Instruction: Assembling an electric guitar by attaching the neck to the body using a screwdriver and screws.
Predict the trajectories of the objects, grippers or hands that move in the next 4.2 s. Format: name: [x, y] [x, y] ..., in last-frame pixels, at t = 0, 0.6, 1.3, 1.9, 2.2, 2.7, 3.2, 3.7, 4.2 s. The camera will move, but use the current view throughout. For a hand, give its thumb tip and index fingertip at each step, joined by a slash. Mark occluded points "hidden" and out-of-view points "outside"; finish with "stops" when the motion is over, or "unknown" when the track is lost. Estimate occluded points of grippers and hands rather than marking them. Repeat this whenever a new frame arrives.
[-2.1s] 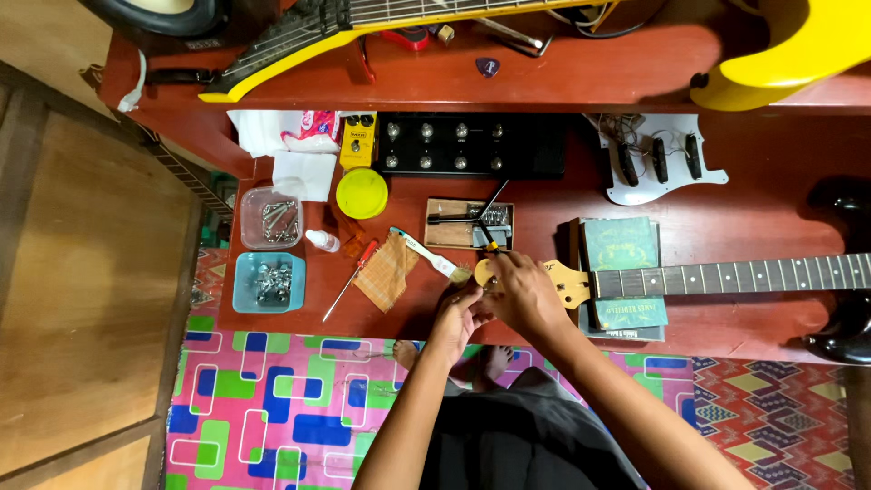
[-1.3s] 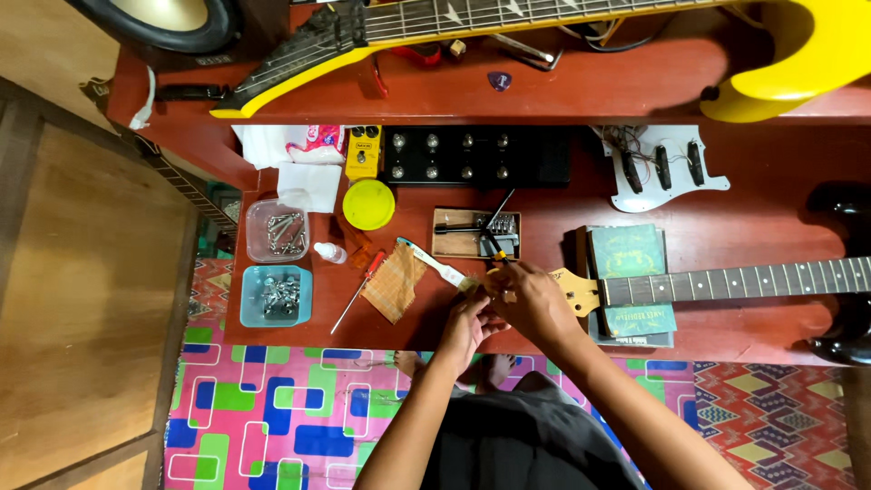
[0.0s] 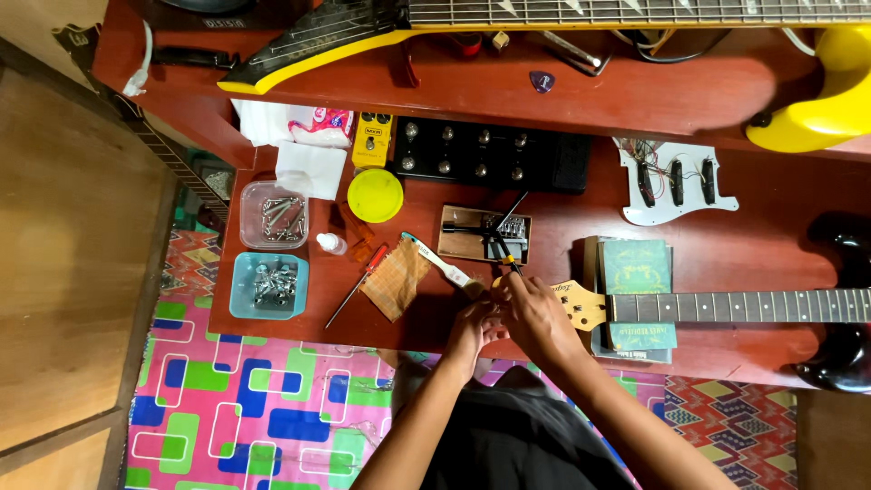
chrome tuning peg: hidden hidden [481, 320] [478, 334] [513, 332] [471, 348] [226, 314] [192, 278] hidden
small metal tuner bushing: hidden hidden hidden [545, 308] [559, 320] [529, 333] [297, 310] [230, 298] hidden
left hand: [496, 301]/[502, 304] [497, 303]/[506, 302] [502, 308]/[501, 306] [505, 327]/[505, 330] [554, 318]/[560, 311] [523, 339]/[530, 331] [270, 315]/[299, 303] [221, 294]/[234, 291] [270, 275]/[263, 276]
right hand: [526, 314]/[506, 295] [508, 319]/[502, 293] [505, 321]/[500, 285] [543, 308]/[560, 294] [567, 323]/[587, 315] [527, 349]/[537, 331] [303, 320]/[314, 311] [214, 306]/[237, 298] [287, 296]/[293, 300]

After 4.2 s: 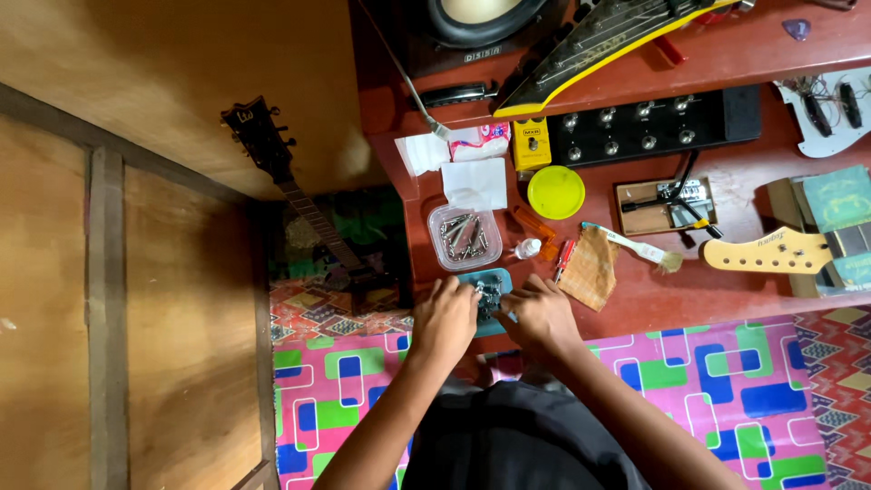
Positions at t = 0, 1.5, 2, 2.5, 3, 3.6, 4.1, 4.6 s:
black-backed sunburst electric guitar: [830, 245] [830, 245] [830, 245] [830, 245] outside outside outside outside
white brush with teal tip: [633, 246] [631, 247] [669, 261] [630, 267] stops
left hand: [479, 296]/[468, 299] [593, 306]/[579, 271] [668, 289]/[659, 254] [839, 271]/[805, 246] outside outside outside outside
right hand: [499, 312]/[509, 315] [635, 273]/[648, 264] [744, 294]/[719, 279] outside outside outside outside outside

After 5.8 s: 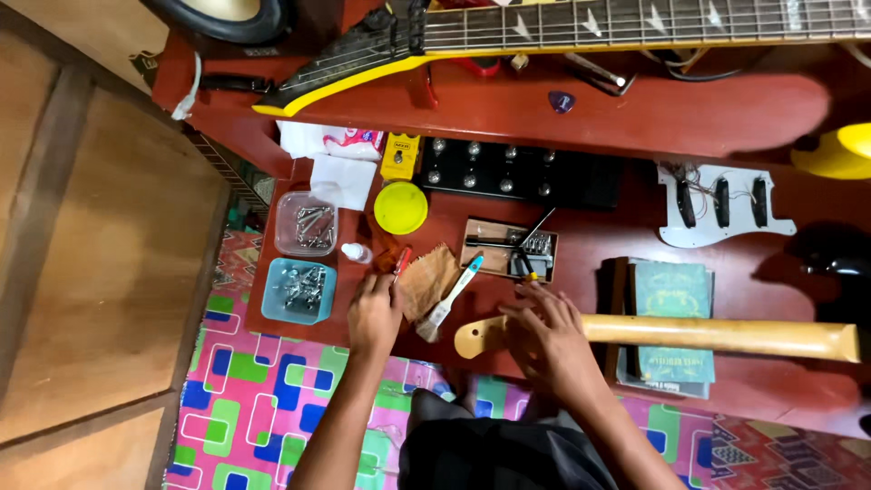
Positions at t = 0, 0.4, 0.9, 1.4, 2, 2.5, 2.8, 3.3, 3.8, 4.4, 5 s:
black-backed sunburst electric guitar: [783, 339] [800, 344] stops
red-handled screwdriver: [396, 271] [419, 265] outside outside outside outside outside outside outside outside outside
left hand: [394, 287]/[393, 282] [409, 277]/[411, 266] outside outside outside outside outside outside outside outside outside
right hand: [509, 347]/[500, 307] [562, 358]/[571, 317] outside outside outside outside outside outside outside outside outside

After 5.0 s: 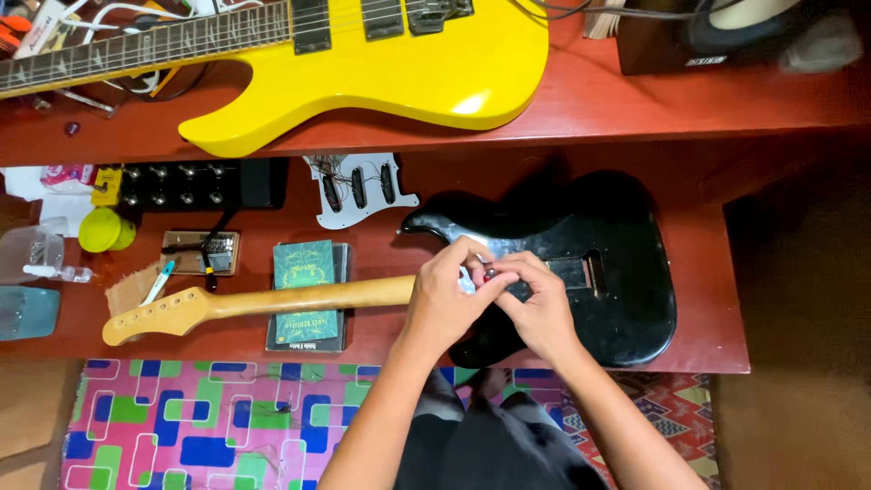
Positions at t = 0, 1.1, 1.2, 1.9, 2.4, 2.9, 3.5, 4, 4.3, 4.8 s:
black-backed sunburst electric guitar: [410, 290] [410, 290] [410, 290] [401, 294] [402, 291] [396, 313] stops
red-handled screwdriver: [487, 272] [484, 270] [479, 279] [459, 265] [436, 294] [428, 310] [456, 317] [505, 316] [491, 303] [503, 309]
left hand: [507, 280]/[493, 260] [495, 270]/[484, 261] [499, 279]/[486, 265] [475, 266]/[483, 261] [459, 278]/[474, 285] [463, 294]/[472, 309] [480, 304]/[480, 319] [507, 314]/[495, 317] [477, 296]/[489, 260] [511, 309]/[511, 303]
right hand: [489, 287]/[488, 269] [482, 288]/[484, 267] [480, 286]/[485, 276] [621, 264]/[674, 258] [536, 210]/[544, 187] [512, 231]/[519, 230] [524, 253]/[522, 234] [486, 314]/[495, 305] [489, 314]/[484, 295] [500, 326]/[511, 298]

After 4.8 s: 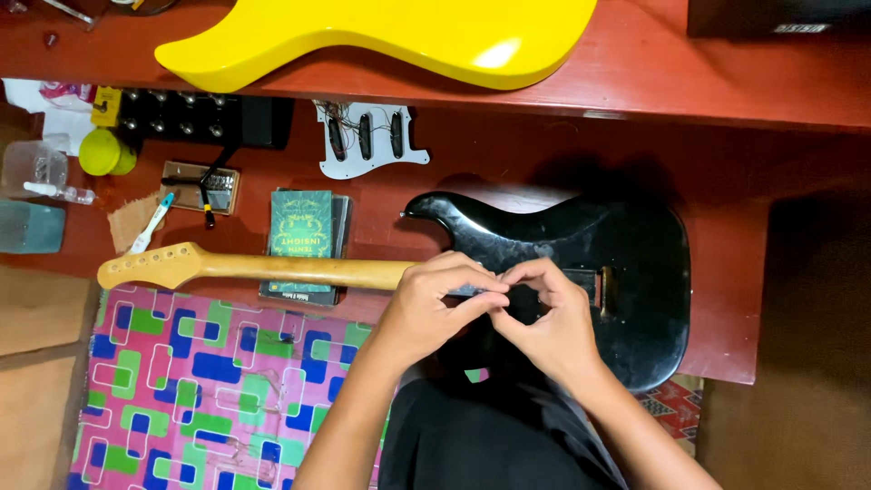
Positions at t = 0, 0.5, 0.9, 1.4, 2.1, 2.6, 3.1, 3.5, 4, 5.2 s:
red-handled screwdriver: [495, 294] [480, 287] [486, 283] [487, 281] [485, 274] [489, 278] [495, 281] [484, 277] [489, 274] [478, 273]
left hand: [502, 298]/[503, 291] [489, 303]/[493, 279] [496, 298]/[494, 280] [501, 300]/[512, 279] [500, 285]/[480, 271] [506, 287]/[491, 269] [515, 288]/[486, 276] [503, 283]/[482, 269] [509, 283]/[488, 262] [495, 285]/[485, 269]
right hand: [491, 309]/[507, 282] [479, 289]/[486, 298] [487, 291]/[498, 280] [489, 285]/[494, 269] [484, 297]/[492, 274] [473, 296]/[481, 269] [480, 292]/[487, 279] [472, 293]/[480, 269] [480, 285]/[486, 273] [486, 283]/[492, 267]

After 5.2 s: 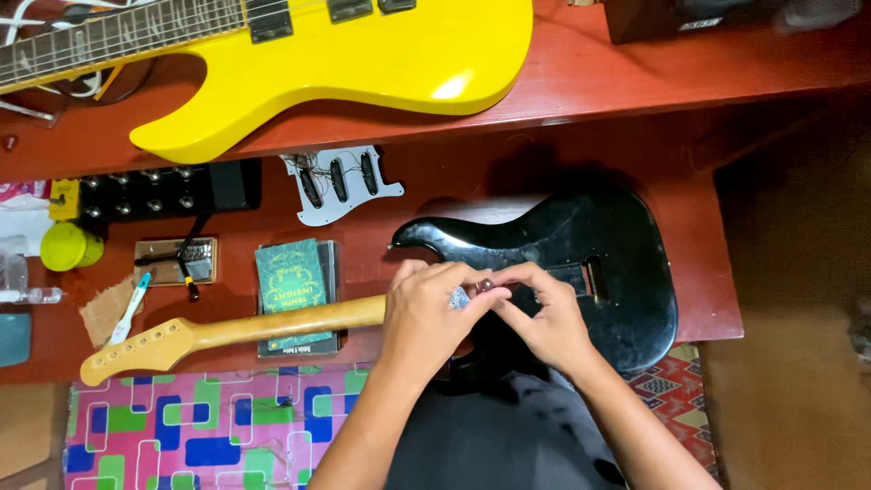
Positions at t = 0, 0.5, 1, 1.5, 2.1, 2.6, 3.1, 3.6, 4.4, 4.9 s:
red-handled screwdriver: [479, 287] [488, 284] [491, 289] [491, 280] [500, 295] [506, 295] [502, 292] [498, 303] [507, 278] [394, 310]
dark neck screw: hidden hidden hidden hidden [458, 309] [459, 308] [462, 308] [462, 312] [474, 307] [335, 335]
left hand: [499, 295]/[487, 282] [496, 293]/[493, 281] [501, 296]/[506, 278] [504, 288]/[507, 275] [475, 313]/[481, 303] [479, 315]/[481, 308] [483, 311]/[484, 307] [479, 306]/[471, 311] [481, 303]/[478, 308] [343, 335]/[335, 329]
right hand: [488, 295]/[490, 279] [496, 297]/[491, 265] [486, 297]/[492, 278] [487, 296]/[486, 274] [507, 292]/[499, 274] [522, 292]/[514, 273] [509, 284]/[502, 266] [478, 297]/[491, 290] [510, 268]/[510, 238] [417, 291]/[438, 287]

